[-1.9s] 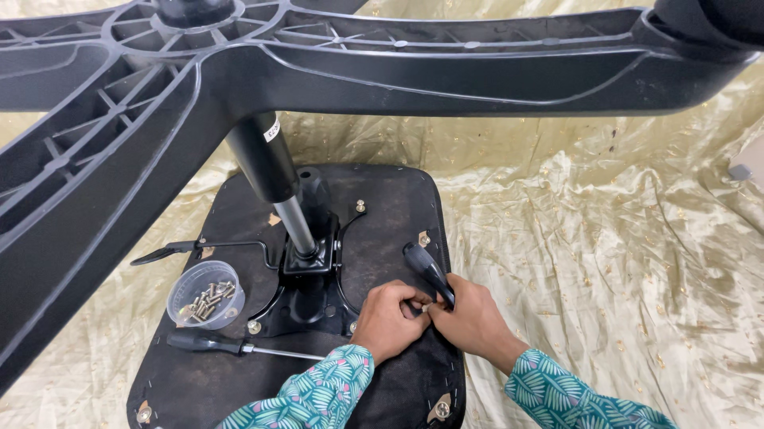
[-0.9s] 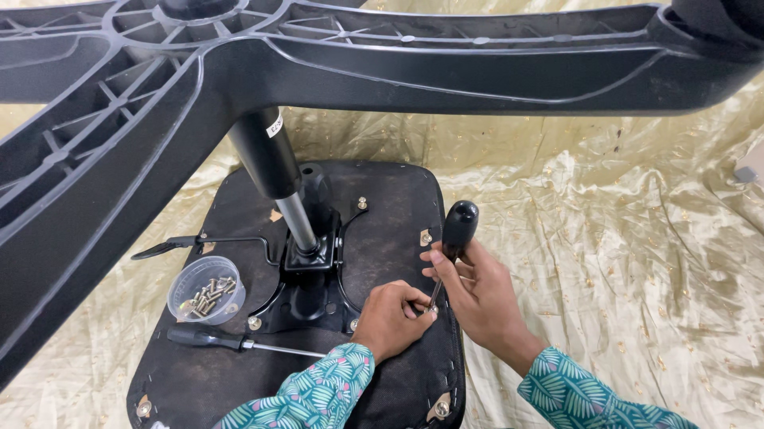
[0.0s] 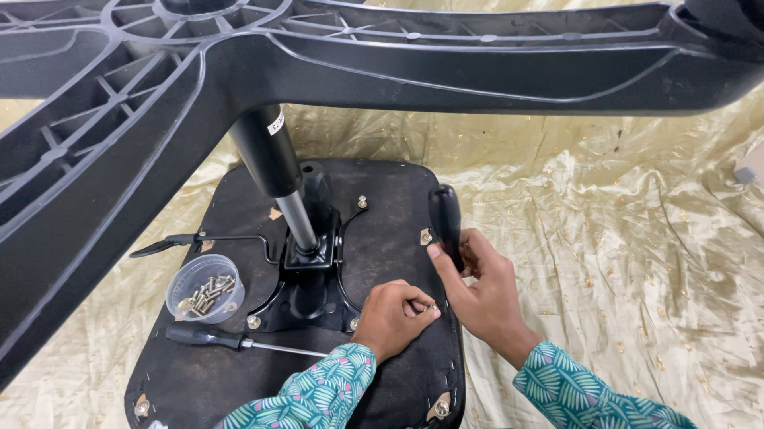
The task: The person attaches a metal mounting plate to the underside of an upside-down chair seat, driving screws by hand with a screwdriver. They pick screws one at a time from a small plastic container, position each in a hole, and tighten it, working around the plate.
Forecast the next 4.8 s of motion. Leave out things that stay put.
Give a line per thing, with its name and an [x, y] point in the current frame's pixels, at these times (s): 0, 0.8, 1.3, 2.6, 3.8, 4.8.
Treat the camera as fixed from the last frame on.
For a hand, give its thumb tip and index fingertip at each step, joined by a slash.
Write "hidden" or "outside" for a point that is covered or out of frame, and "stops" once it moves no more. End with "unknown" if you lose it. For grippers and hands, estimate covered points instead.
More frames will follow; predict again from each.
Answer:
black-handled screwdriver: [450, 242] [438, 283] [438, 283] [436, 251] [437, 264] [448, 272]
right hand: [434, 249]/[444, 254] [428, 301]/[438, 300] [428, 301]/[438, 299] [419, 266]/[421, 248] [415, 279]/[434, 274] [436, 305]/[446, 302]

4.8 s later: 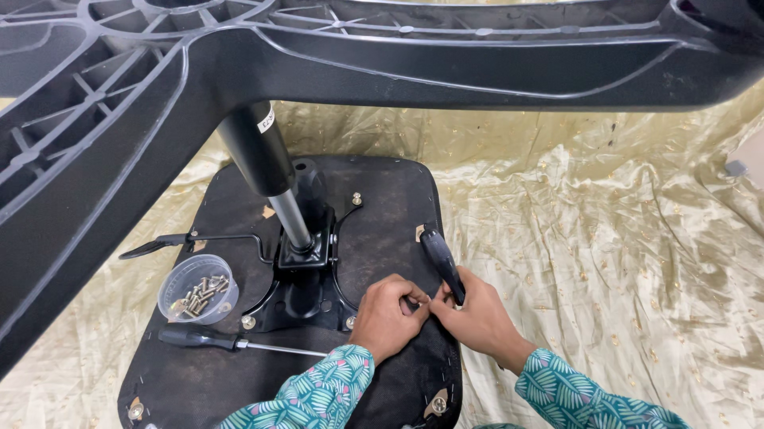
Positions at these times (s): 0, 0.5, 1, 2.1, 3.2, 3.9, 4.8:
black-handled screwdriver: [448, 269] [436, 240] [437, 239] [451, 238] [438, 237] [435, 247] [447, 257]
right hand: [436, 302]/[445, 299] [423, 254]/[424, 240] [423, 255]/[423, 245] [425, 247]/[445, 241] [428, 254]/[445, 268] [417, 267]/[419, 247] [426, 272]/[432, 262]

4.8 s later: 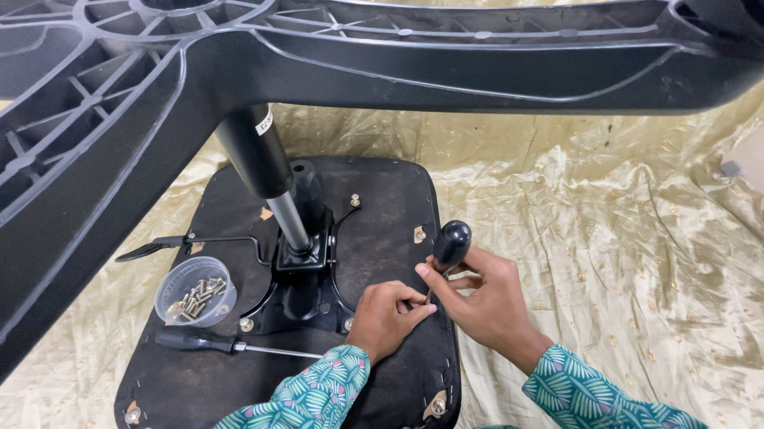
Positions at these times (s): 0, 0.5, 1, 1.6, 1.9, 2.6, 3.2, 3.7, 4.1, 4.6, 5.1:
black-handled screwdriver: [445, 256] [439, 249] [429, 251] [447, 248] [452, 257] [454, 273] [453, 273] [445, 240] [435, 246] [446, 241] [442, 278]
right hand: [425, 271]/[431, 261] [422, 266]/[423, 252] [423, 275]/[431, 274] [422, 266]/[443, 260] [438, 281]/[448, 282] [431, 311]/[439, 300] [441, 286]/[438, 293] [433, 254]/[435, 245] [422, 263]/[425, 252] [422, 251]/[433, 246] [430, 310]/[433, 300]

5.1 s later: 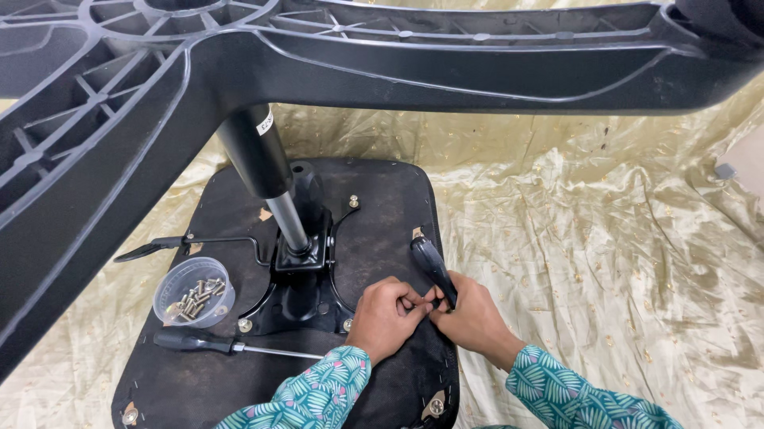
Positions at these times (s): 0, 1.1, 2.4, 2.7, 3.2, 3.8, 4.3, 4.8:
black-handled screwdriver: [441, 278] [446, 241] [447, 252] [450, 231] [463, 272] [463, 264] [402, 278] [388, 289]
left hand: [428, 308]/[418, 303] [425, 317]/[428, 304] [427, 313]/[425, 304] [429, 313]/[427, 303] [430, 310]/[428, 301] [426, 312]/[429, 302] [364, 292]/[364, 271] [318, 326]/[320, 312]
right hand: [429, 309]/[432, 299] [431, 246]/[423, 246] [410, 271]/[432, 259] [423, 245]/[446, 246] [439, 289]/[448, 287] [453, 264]/[441, 271] [394, 293]/[417, 302] [374, 304]/[394, 272]

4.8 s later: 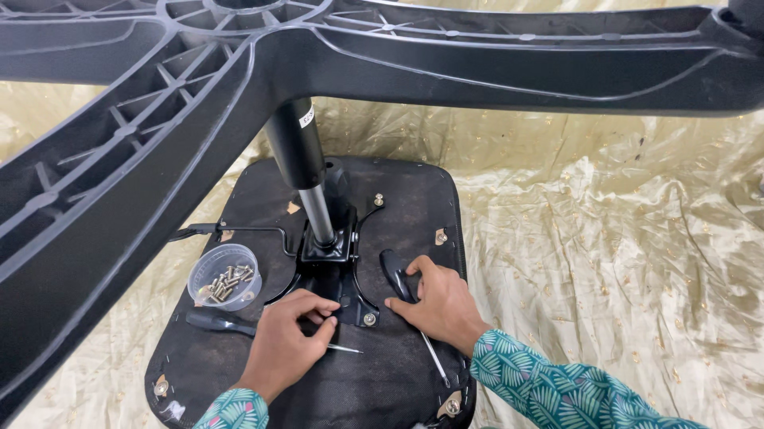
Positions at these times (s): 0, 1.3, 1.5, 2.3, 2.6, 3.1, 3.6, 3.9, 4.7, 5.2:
black-handled screwdriver: [402, 288] [436, 369] stops
black-handled screwdriver with metal collar: [239, 327] [345, 316] [357, 294] [396, 240] [385, 240] [367, 248] [372, 240] [375, 237] [367, 243] [359, 238]
left hand: [332, 320]/[335, 307] [363, 322]/[277, 275] [370, 308]/[309, 259] [358, 306]/[365, 266] [373, 329]/[369, 306] [371, 322]/[363, 313] [372, 319]/[362, 316] [374, 319]/[364, 314] stops
right hand: [388, 303]/[409, 272] [400, 341]/[398, 349] [407, 330]/[398, 337] [392, 304]/[391, 287] [378, 296]/[378, 281] [363, 294]/[376, 290] [368, 292]/[360, 278] [366, 289]/[365, 277] [357, 292]/[375, 291] [363, 290]/[359, 276]

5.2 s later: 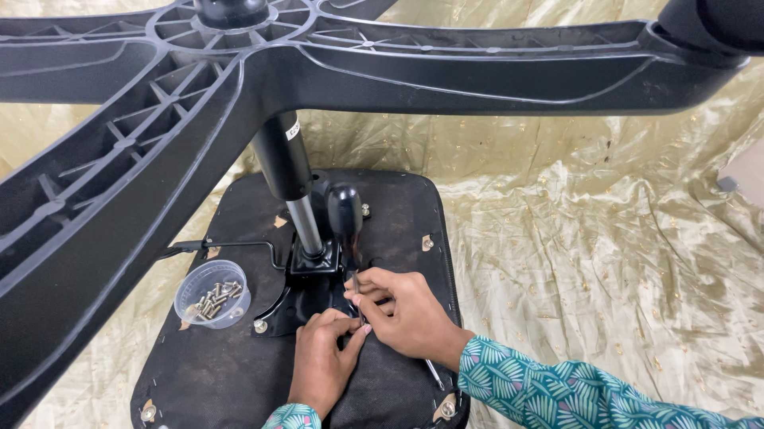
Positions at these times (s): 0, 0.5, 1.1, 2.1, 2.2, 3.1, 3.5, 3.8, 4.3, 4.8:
black-handled screwdriver with metal collar: [351, 247] [374, 244] [392, 242] [364, 260] [370, 259] [364, 272] [367, 269] [374, 271] [387, 272] [376, 281]
left hand: [368, 331]/[361, 323] [368, 333]/[362, 322] [363, 337]/[359, 321] [367, 333]/[357, 322] [365, 334]/[357, 323] [368, 335]/[366, 323] [364, 333]/[360, 310] [365, 333]/[365, 314] [379, 286]/[375, 266] [377, 273]/[370, 271]
right hand: [356, 298]/[351, 285] [362, 296]/[367, 286] [372, 291]/[368, 270] [351, 305]/[368, 300] [352, 304]/[365, 294] [378, 319]/[391, 318] [367, 315]/[384, 311] [369, 308]/[384, 315] [391, 285]/[380, 298] [379, 287]/[379, 306]

